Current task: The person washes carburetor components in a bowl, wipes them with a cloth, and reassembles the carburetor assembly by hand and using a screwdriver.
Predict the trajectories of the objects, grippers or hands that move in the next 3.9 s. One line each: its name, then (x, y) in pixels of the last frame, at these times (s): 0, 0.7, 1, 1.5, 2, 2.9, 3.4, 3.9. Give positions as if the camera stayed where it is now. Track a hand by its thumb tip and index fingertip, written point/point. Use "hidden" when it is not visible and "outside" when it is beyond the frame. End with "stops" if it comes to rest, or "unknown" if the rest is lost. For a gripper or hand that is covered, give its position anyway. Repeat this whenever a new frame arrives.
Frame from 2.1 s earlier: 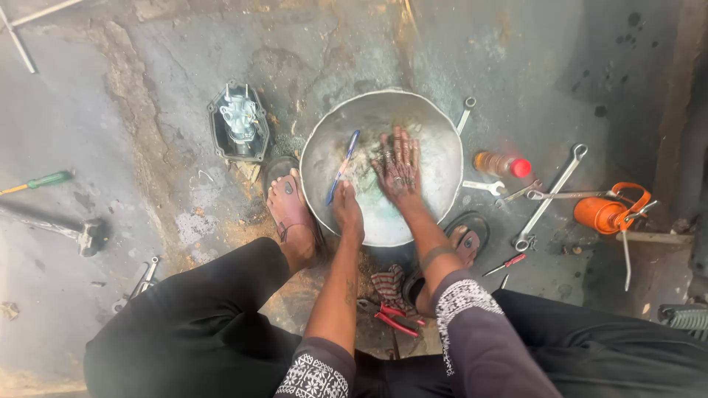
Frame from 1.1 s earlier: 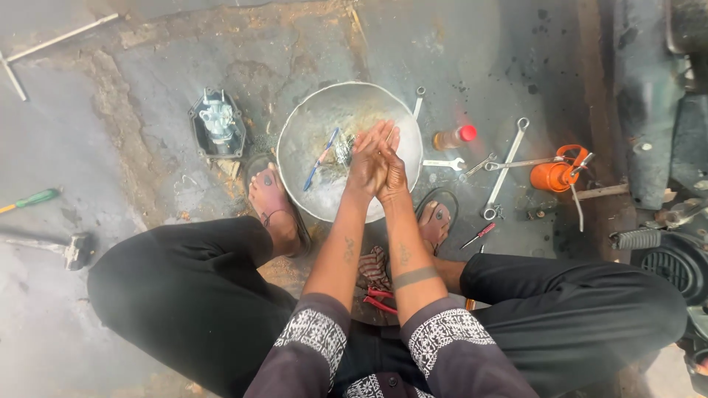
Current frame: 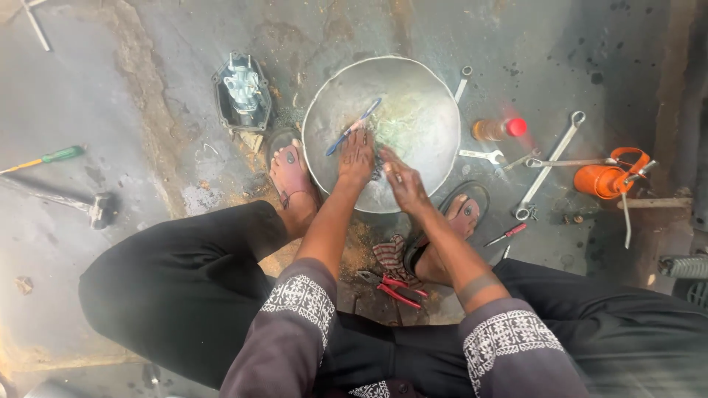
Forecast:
round metal bowl: (381, 134) (381, 134) (381, 134) (381, 134) (381, 134) (381, 134) (381, 134) (383, 107)
dark scouring pad: (376, 161) (365, 150) hidden hidden hidden hidden hidden (379, 115)
left hand: (368, 150)/(367, 133) (406, 144)/(416, 120) (357, 149)/(357, 133) (364, 111)/(387, 106) (376, 107)/(408, 93) (415, 131)/(420, 124) (400, 127)/(401, 115) (367, 74)/(364, 61)
right hand: (387, 167)/(382, 154) (397, 145)/(391, 125) (364, 139)/(374, 113) (406, 139)/(400, 148) (368, 116)/(383, 95) (405, 132)/(398, 126) (453, 161)/(470, 174) (416, 147)/(416, 147)

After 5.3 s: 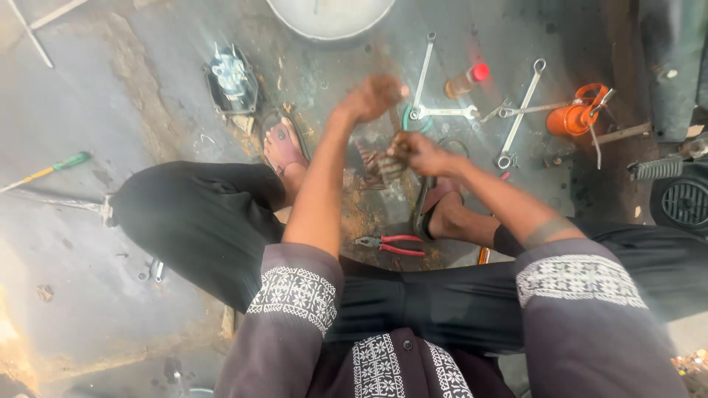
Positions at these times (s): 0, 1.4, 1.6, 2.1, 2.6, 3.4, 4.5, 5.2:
red-striped cloth: (382, 166) (410, 97) (425, 96) (391, 130) (390, 127) (408, 142) (391, 120) (390, 138)
left hand: (405, 91)/(398, 81) (371, 55)/(367, 50) (411, 103)/(407, 101) (397, 98)/(410, 97) (396, 79)/(407, 73) (404, 89)/(402, 74) (410, 80)/(392, 53) (405, 84)/(388, 54)
right hand: (388, 153)/(391, 153) (433, 60)/(423, 59) (444, 55)/(437, 55) (427, 89)/(460, 44) (403, 78)/(426, 54) (427, 197)/(391, 174) (415, 193)/(413, 179) (401, 201)/(399, 112)

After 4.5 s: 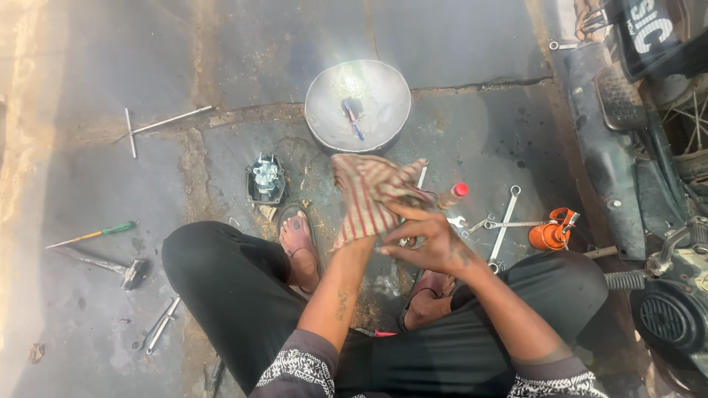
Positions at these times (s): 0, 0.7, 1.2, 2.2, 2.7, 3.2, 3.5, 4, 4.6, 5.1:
red-striped cloth: (372, 193) (367, 206) (403, 224) (410, 225) (411, 232) (410, 215) (463, 182) (412, 195) (362, 214) (416, 212)
left hand: (388, 172)/(377, 156) (385, 174)/(375, 157) (438, 211)/(421, 186) (447, 222)/(433, 187) (443, 227)/(433, 196) (427, 196)/(419, 174) (422, 203)/(409, 172) (405, 240)/(413, 216) (355, 237)/(372, 222) (367, 237)/(407, 217)
right hand: (390, 251)/(387, 237) (378, 254)/(379, 190) (451, 213)/(431, 183) (448, 192)/(429, 149) (447, 167)/(457, 154) (422, 186)/(418, 184) (462, 189)/(465, 187) (418, 195)/(420, 194) (360, 223)/(361, 215) (405, 202)/(404, 206)

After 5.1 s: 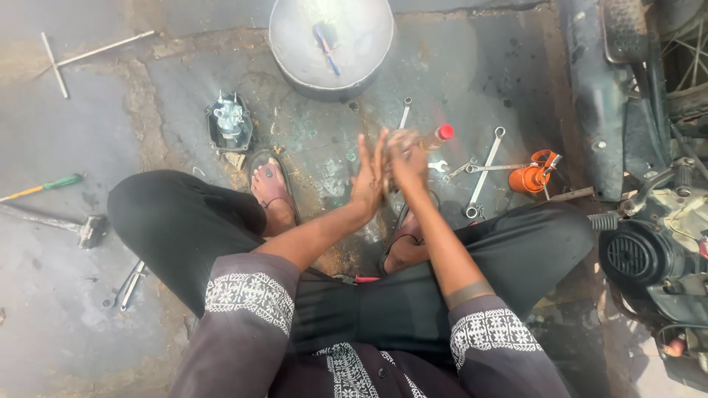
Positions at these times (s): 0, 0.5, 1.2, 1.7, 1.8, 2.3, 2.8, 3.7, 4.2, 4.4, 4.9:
red-striped cloth: (403, 153) (420, 136) (389, 149) (385, 144) (329, 181) (352, 176) (344, 159) (408, 152) (375, 148) (390, 170) (351, 233)
left hand: (350, 180)/(393, 158) (377, 174)/(399, 149) (371, 160)/(358, 104) (356, 153)/(358, 115) (366, 166)/(371, 147) (374, 195)/(384, 176) (345, 97)/(392, 99) (388, 149)/(415, 151) (355, 126)/(369, 131) (376, 141)/(395, 145) (260, 133)/(204, 123)
right hand: (391, 142)/(390, 146) (417, 126)/(411, 131) (381, 152)/(380, 150) (372, 155)/(369, 155) (339, 185)/(339, 176) (355, 168)/(354, 167) (336, 171)/(340, 148) (409, 128)/(407, 121) (439, 131)/(389, 135) (398, 134)/(398, 137) (343, 196)/(344, 185)

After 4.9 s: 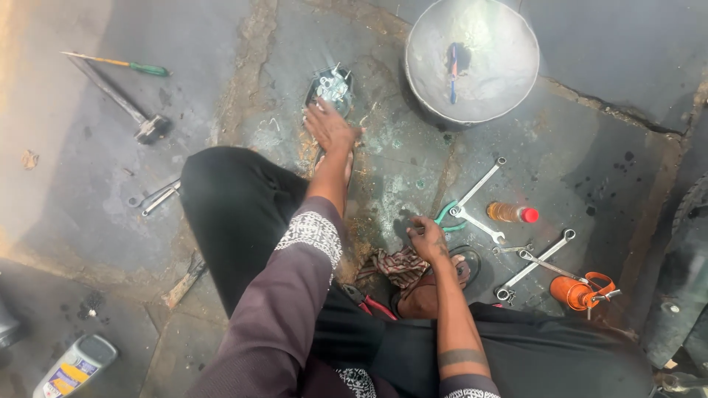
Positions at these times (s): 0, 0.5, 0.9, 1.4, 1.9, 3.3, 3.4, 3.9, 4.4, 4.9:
red-striped cloth: (398, 265) (398, 265) (398, 265) (398, 265) (398, 265) (423, 259) (411, 257) (398, 258) (405, 270) (405, 270)
black tray of small parts: (330, 93) (339, 92) (403, 143) (436, 201) hidden (438, 192) stops
silver carburetor body: (332, 85) (341, 88) (405, 138) (443, 197) hidden (477, 189) (465, 189) (465, 186) (556, 203) outside
left hand: (362, 130)/(315, 97) (349, 124)/(305, 86) (390, 177)/(378, 118) (419, 228)/(418, 180) (540, 180)/(531, 145) (477, 184)/(466, 167) (448, 183)/(443, 170) (452, 184)/(448, 173) (515, 169)/(521, 181) (624, 344)/(634, 353)
right hand: (408, 228)/(414, 217) (406, 227)/(412, 216) (410, 232)/(415, 220) (435, 227)/(440, 239) (430, 257)/(427, 251) (424, 250)/(439, 249) (421, 244)/(439, 238) (415, 238)/(424, 232) (512, 222)/(540, 212) (564, 372)/outside

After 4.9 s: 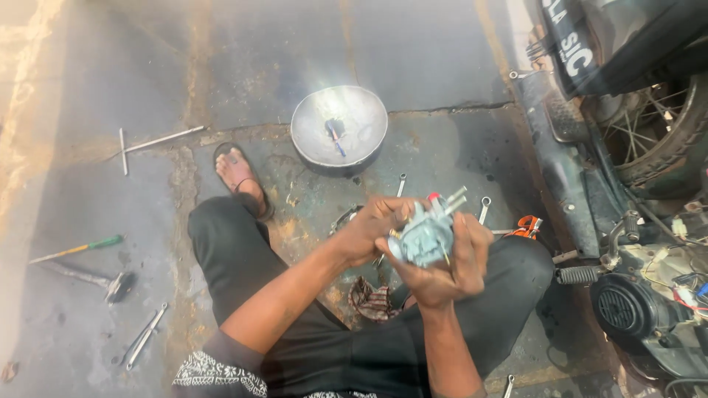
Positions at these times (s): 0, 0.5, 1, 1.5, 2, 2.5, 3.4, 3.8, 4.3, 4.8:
silver carburetor body: (427, 235) (386, 246) (330, 150) (284, 128) (297, 128) (299, 137) (312, 144) (315, 144) (316, 149) (327, 153)
small brass jet: hidden hidden hidden hidden hidden hidden hidden hidden (400, 134) (403, 102)
left hand: (407, 207)/(431, 216) (364, 209)/(402, 220) (312, 125)/(339, 134) (268, 106)/(283, 108) (286, 107)/(301, 113) (290, 114)/(304, 122) (305, 118)/(315, 127) (308, 117)/(319, 126) (312, 124)/(323, 134) (326, 128)/(332, 138)
right hand: (382, 242)/(457, 213) (328, 252)/(429, 229) (312, 168)/(336, 127) (357, 211)/(355, 207) (359, 213)/(358, 199) (355, 212)/(354, 198) (350, 203)/(351, 200) (391, 164)/(388, 153) (399, 146)/(396, 128) (394, 104)/(405, 94)

